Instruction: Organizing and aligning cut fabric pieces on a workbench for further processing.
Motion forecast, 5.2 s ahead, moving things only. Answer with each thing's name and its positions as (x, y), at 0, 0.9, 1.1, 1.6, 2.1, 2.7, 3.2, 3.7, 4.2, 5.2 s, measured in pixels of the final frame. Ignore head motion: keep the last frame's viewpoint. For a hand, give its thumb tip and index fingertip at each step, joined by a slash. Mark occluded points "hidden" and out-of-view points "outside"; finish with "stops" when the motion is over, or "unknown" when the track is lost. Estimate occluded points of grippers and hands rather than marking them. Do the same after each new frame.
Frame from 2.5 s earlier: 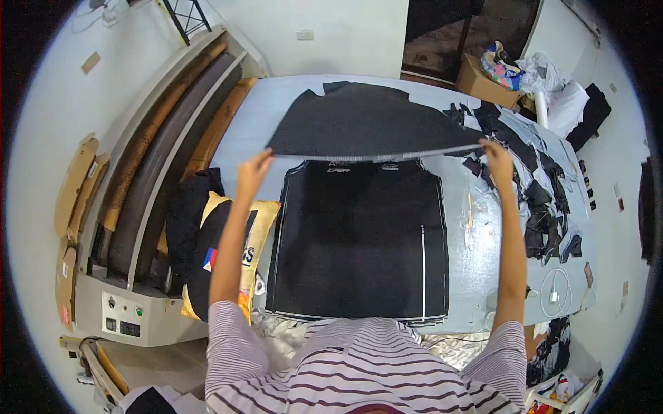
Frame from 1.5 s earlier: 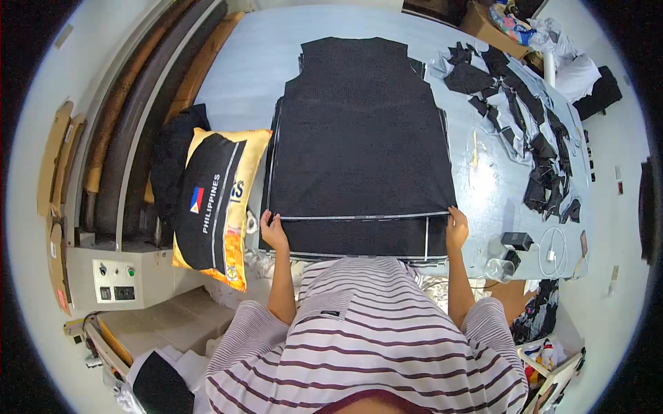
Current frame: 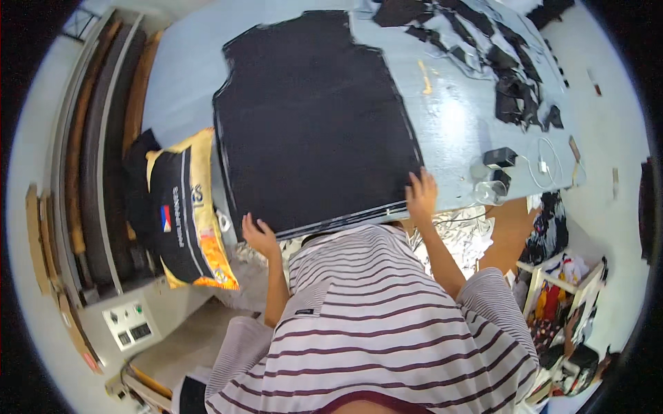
black shirt panel with white logos and stripe: hidden (466, 56) (453, 50) (467, 31) (522, 28) (456, 54) (431, 77) (336, 115) (308, 65) (316, 172)
left hand: (260, 220)/(250, 214) (390, 135)/(380, 121) (386, 141)/(375, 126) (399, 141)/(387, 122) (507, 108)/(496, 54) (302, 17)/(310, 10) (464, 9)/(432, 11) (314, 28)/(363, 27) (157, 74)/(172, 66) (323, 132)/(309, 86)
right hand: (410, 188)/(414, 174) (450, 83)/(447, 77) (442, 63)/(439, 62) (478, 21)/(476, 18) unknown

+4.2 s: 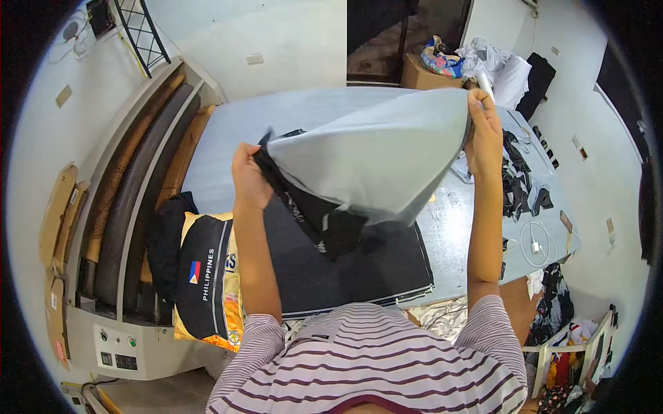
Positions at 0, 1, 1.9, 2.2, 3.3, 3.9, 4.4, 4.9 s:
black shirt panel with white logos and stripe: (363, 171) (351, 249) (336, 258) (324, 246) (312, 254) (313, 67) (317, 106) (323, 159)
left hand: (254, 146)/(269, 145) (357, 221)/(350, 187) (347, 246)/(346, 252) (303, 208)/(310, 221) (239, 239)/(244, 243) (200, 21)/(201, 22) (223, 137)/(224, 134) (270, 220)/(259, 213)
right hand: (471, 96)/(469, 97) (368, 226)/(360, 219) (346, 244)/(349, 223) (359, 273)/(361, 262) (397, 209)/(394, 211) outside (435, 95)/(430, 96) (405, 188)/(412, 183)

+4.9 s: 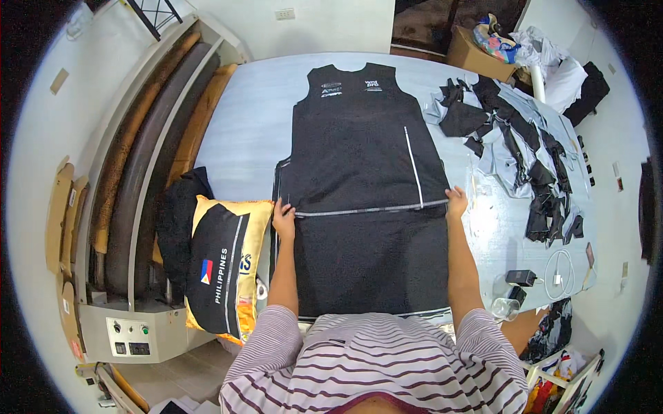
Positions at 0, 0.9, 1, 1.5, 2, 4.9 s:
black shirt panel with white logos and stripe: (360, 145) (359, 211) (360, 215) (368, 228) stops
left hand: (292, 208)/(281, 199) (286, 293)/(270, 284) (286, 297)/(273, 288) (288, 307)/(280, 298) (405, 264)/(396, 242) (205, 16)/(212, 14)
right hand: (447, 191)/(454, 186) (448, 281)/(453, 276) (449, 285)/(454, 280) (451, 301)/(453, 297) (476, 252)/(480, 248) (556, 20)/(537, 10)

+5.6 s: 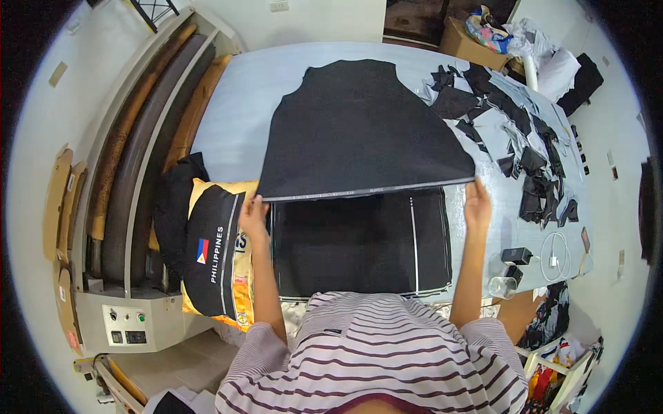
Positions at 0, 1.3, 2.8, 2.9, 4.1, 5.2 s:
plain black shirt panel: (360, 135) (354, 199) (324, 198) stops
plain black shirt panel: hidden hidden (582, 174) (589, 170) (439, 237) (424, 144)
left hand: (258, 197)/(253, 193) (276, 293)/(274, 292) (458, 164)/(463, 151) (462, 159)/(467, 146) (569, 101)/(532, 71) (302, 62)/(304, 54)
right hand: (483, 188)/(479, 178) (446, 278)/(452, 277) (615, 171)/(611, 157) (626, 171)/(622, 154) (527, 92)/(512, 76) unknown

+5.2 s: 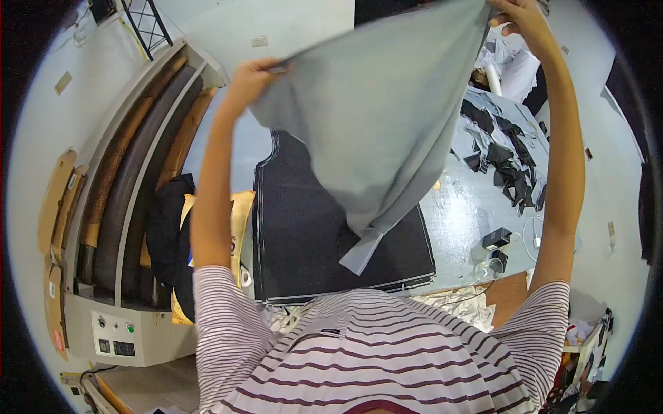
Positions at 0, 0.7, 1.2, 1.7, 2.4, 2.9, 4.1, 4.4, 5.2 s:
plain black shirt panel: (378, 119) (320, 99) (332, 194) (335, 211) (337, 198) (298, 224) (346, 148) (381, 155) (371, 221)
left hand: (287, 70)/(289, 67) outside (267, 271)/(269, 264) (261, 284)/(261, 281) (295, 255)/(304, 263) (201, 292)/(209, 300) (374, 131)/(334, 88) (372, 176)/(352, 142) (270, 210)/(282, 215)

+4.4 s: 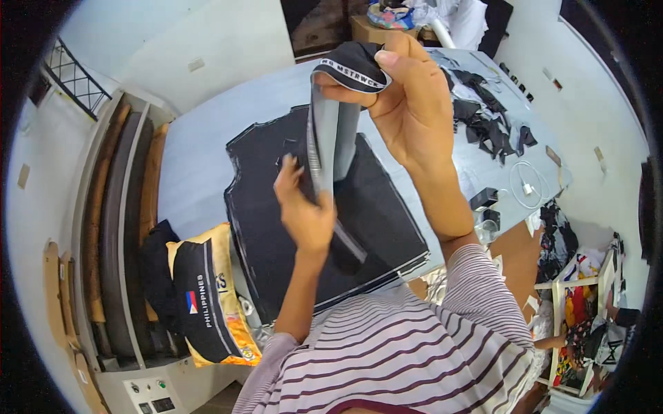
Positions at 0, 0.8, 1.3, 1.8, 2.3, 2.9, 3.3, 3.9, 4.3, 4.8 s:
plain black shirt panel: (331, 155) (345, 216) (254, 44) (283, 140) (301, 169) (308, 200) (311, 212) (321, 202) stops
left hand: (322, 189)/(287, 163) (243, 242)/(256, 242) (92, 65)/(100, 60) (201, 232)/(205, 227) (256, 253)/(256, 250) (268, 299)/(263, 299) (268, 311)/(267, 313) (284, 256)/(273, 250) (415, 211)/(413, 203) (397, 206)/(394, 210)
right hand: (384, 53)/(392, 68) (397, 114)/(393, 112) outside (416, 107)/(412, 104) (393, 182)/(394, 184) (417, 230)/(418, 231) (421, 240)/(422, 243) (424, 248)/(424, 245) (436, 164)/(433, 160) (439, 118)/(437, 116)

